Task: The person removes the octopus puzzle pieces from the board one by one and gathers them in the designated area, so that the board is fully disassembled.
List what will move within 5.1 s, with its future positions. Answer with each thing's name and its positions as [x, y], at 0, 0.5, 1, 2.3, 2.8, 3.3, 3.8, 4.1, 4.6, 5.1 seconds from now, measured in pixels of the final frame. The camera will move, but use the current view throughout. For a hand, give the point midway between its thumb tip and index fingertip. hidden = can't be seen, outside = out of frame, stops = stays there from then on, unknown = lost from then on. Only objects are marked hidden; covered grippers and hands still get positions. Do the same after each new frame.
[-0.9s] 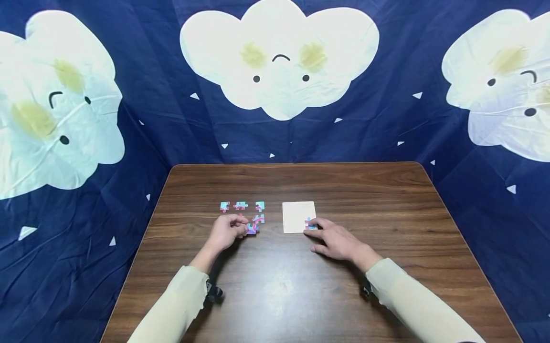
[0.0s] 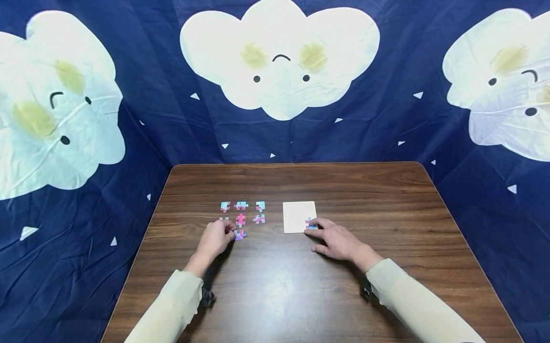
left hand: [225, 234] [227, 234] [229, 232] [298, 217] [301, 223] [302, 224] [302, 222] [302, 221] stops

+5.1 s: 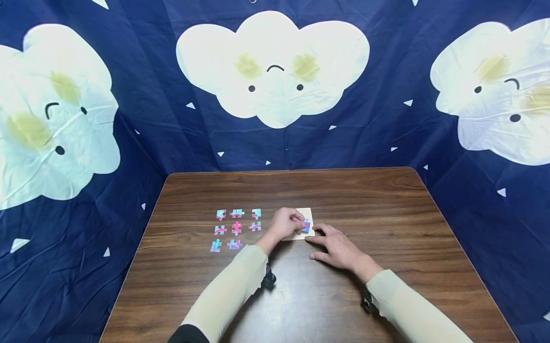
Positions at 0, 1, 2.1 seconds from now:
purple-blue puzzle corner piece: [305, 227] [270, 232] [257, 241]
left hand: [296, 224] [261, 231] [244, 241]

